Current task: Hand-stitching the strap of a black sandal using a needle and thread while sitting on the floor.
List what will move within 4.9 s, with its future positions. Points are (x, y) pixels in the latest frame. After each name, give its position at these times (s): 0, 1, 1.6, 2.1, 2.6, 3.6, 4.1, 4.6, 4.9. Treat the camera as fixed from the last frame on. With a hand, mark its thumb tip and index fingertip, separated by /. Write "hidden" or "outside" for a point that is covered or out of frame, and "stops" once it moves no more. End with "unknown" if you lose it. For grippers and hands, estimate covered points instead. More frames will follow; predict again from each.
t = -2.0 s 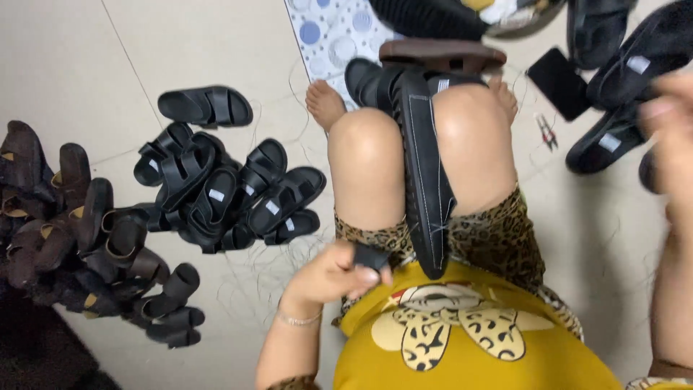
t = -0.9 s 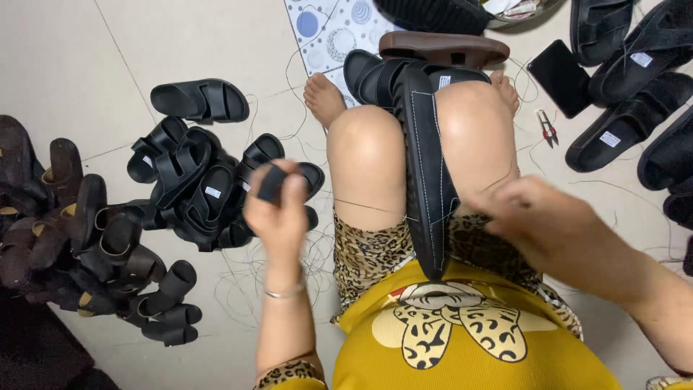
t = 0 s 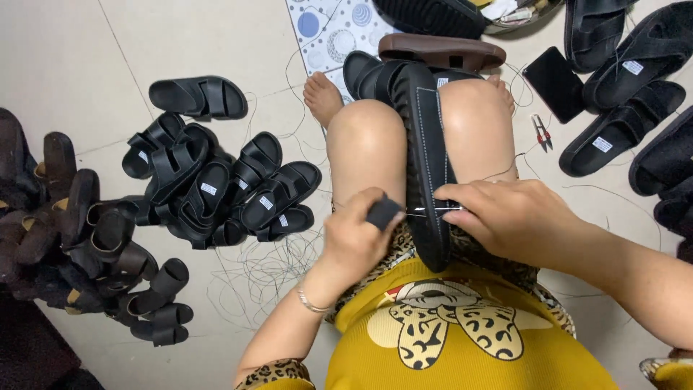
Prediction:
black sandal with white stitching: (427, 168) (427, 168) (427, 168) (427, 168) (427, 168) (418, 158) (438, 186) (434, 196) (433, 188)
stitching awl needle: (444, 209) (505, 175) (484, 207) hidden hidden (470, 206) (516, 232) (456, 239) (449, 235)
thin sewing thread: (409, 213) (447, 195) (416, 210) (442, 207) (438, 208) (446, 198) (462, 228) (440, 242) (440, 242)
left hand: (409, 228)/(393, 199) (442, 231)/(444, 243) (434, 273)/(434, 278) (396, 226)/(369, 233) (326, 151)/(336, 133) (454, 237)/(404, 216) (467, 270)/(428, 274) (431, 271)/(416, 184) (433, 268)/(414, 184)
right hand: (449, 214)/(443, 192) (476, 187)/(475, 196) (457, 225)/(456, 234) (659, 53)/(650, 61) (476, 240)/(474, 240) (454, 200)/(450, 166) (481, 239)/(477, 198) (481, 254)/(453, 231) (492, 270)/(455, 231)

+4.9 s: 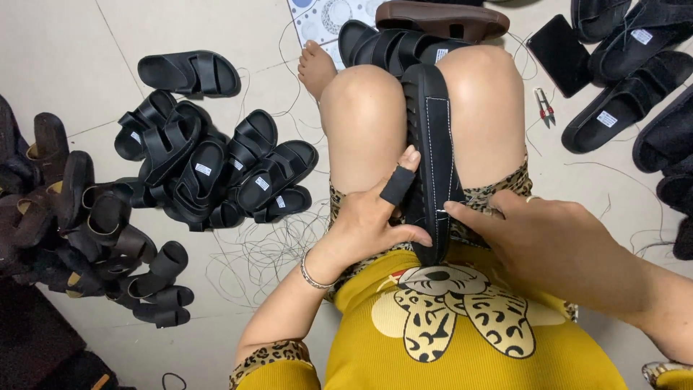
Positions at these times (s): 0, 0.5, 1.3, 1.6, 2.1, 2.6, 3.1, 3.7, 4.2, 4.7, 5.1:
black sandal with white stitching: (431, 163) (425, 157) (425, 157) (425, 157) (425, 157) (425, 157) (425, 157) (418, 150) stops
stitching awl needle: (447, 212) (443, 209) (496, 217) (492, 193) hidden hidden hidden (434, 200) (433, 196) (523, 202) (496, 173)
thin sewing thread: (439, 218) (410, 217) (443, 210) (415, 198) (428, 198) (435, 210) (418, 143) (428, 195) (401, 189) (430, 197) (419, 188)
left hand: (430, 245)/(411, 157) (407, 235)/(396, 211) (340, 172)/(320, 147) (434, 230)/(434, 248) (376, 192)/(386, 182) (382, 134)/(383, 129) (260, 90)/(256, 116) (422, 219)/(409, 143) (382, 210)/(380, 190) (363, 190)/(360, 171) (390, 226)/(387, 219)
right hand: (490, 248)/(453, 208) (447, 215)/(441, 187) (470, 226)/(463, 227) (475, 198)/(453, 202) (585, 109)/(574, 104) (483, 242)/(467, 229) (522, 133)/(527, 134) (477, 227)/(439, 192) (441, 206)/(437, 185) (527, 215)/(500, 173) (468, 176)/(476, 200)

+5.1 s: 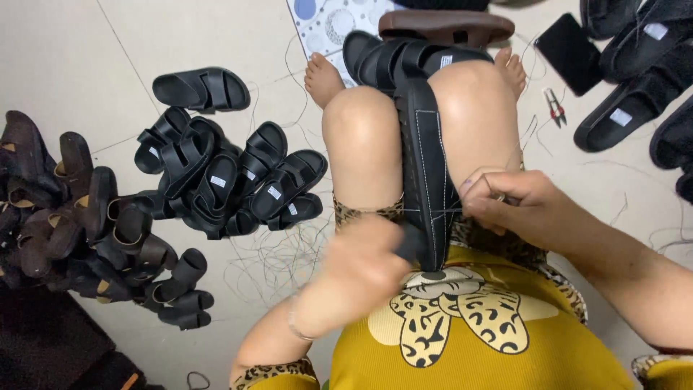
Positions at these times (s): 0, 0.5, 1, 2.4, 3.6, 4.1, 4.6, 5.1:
stitching awl needle: (496, 198) (466, 224) hidden (436, 207) hidden (491, 212) hidden hidden
thin sewing thread: (422, 210) (414, 215) (416, 220) (487, 168) (411, 213) (418, 200) (401, 204) (419, 211)
left hand: (394, 247)/(391, 239) (426, 285)/(423, 289) (379, 265)/(385, 276) (421, 235)/(402, 155) (394, 213)/(392, 195) (370, 214)/(357, 221) (442, 266)/(428, 278) (390, 243)/(391, 252)
right hand: (469, 202)/(477, 224) (435, 234)/(420, 230) unknown

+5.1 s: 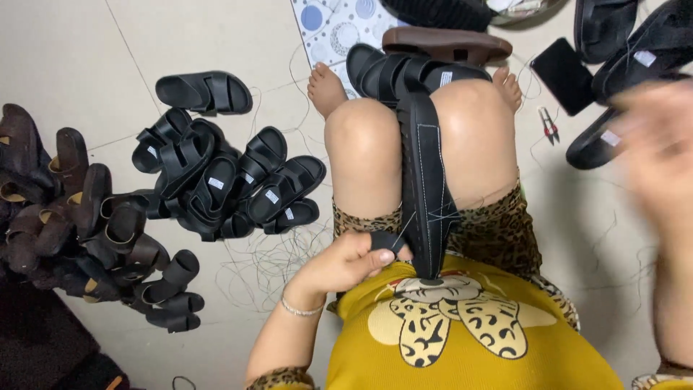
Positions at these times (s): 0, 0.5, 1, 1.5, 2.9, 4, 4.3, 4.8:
stitching awl needle: hidden hidden hidden (433, 207) (471, 211) (438, 209) stops
thin sewing thread: (418, 218) (407, 197) (416, 211) (425, 206) (375, 203) (416, 211) (416, 211) (407, 212)
left hand: (389, 248)/(390, 258) (312, 91)/(337, 92) (354, 189)/(349, 155) (420, 236)/(399, 164) (227, 167)/(226, 155) (425, 244)/(409, 162) (426, 240)/(405, 159) (386, 220)/(395, 206)

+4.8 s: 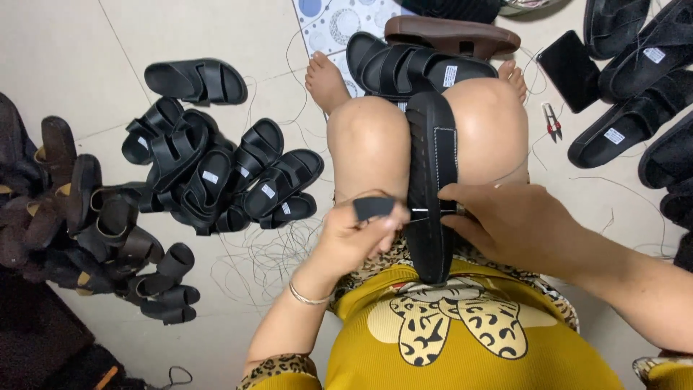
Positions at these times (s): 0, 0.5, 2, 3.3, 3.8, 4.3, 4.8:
stitching awl needle: (444, 211) (508, 208) (449, 211) (503, 217) hidden hidden hidden
thin sewing thread: (414, 218) (414, 207) (428, 218) (415, 209) (413, 209) (454, 205) (441, 223)
left hand: (392, 225)/(402, 210) (360, 195)/(355, 173) (426, 244)/(415, 169) (359, 201)/(353, 179) (451, 247)/(448, 264) (414, 232)/(402, 213) (365, 175)/(356, 187)
right hand: (451, 220)/(448, 199) (496, 228)/(488, 192) (492, 228)/(453, 207) (480, 230)/(498, 227) (489, 222)/(473, 226) (520, 152)/(520, 151) (488, 251)/(474, 237)

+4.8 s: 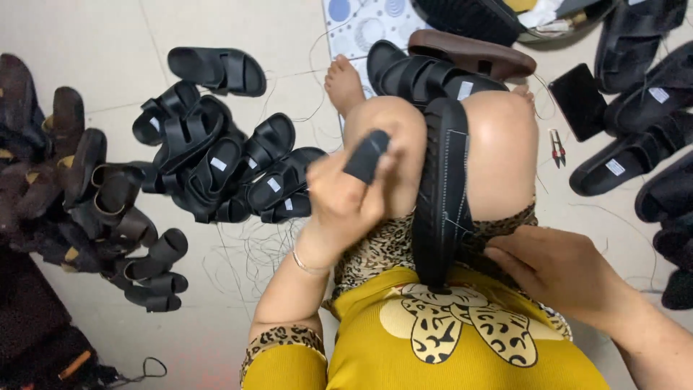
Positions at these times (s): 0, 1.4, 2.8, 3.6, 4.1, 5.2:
black sandal with white stitching: (441, 193) (439, 188) (452, 200) (446, 197) (443, 214) (449, 210)
stitching awl needle: hidden hidden hidden (475, 195) hidden (577, 149)
thin sewing thread: (453, 223) (444, 208) (463, 221) (459, 195) (455, 193) (454, 221)
left hand: (390, 165)/(378, 177) (428, 241)/(428, 161) (445, 253)/(427, 191) (459, 273)/(426, 200) (442, 283)/(414, 233) (303, 141)/(291, 126)
right hand: (492, 258)/(480, 243) (515, 232)/(456, 205) (491, 254)/(476, 256) (469, 192)/(477, 191) (685, 133)/(687, 128) (566, 202)/(567, 161)

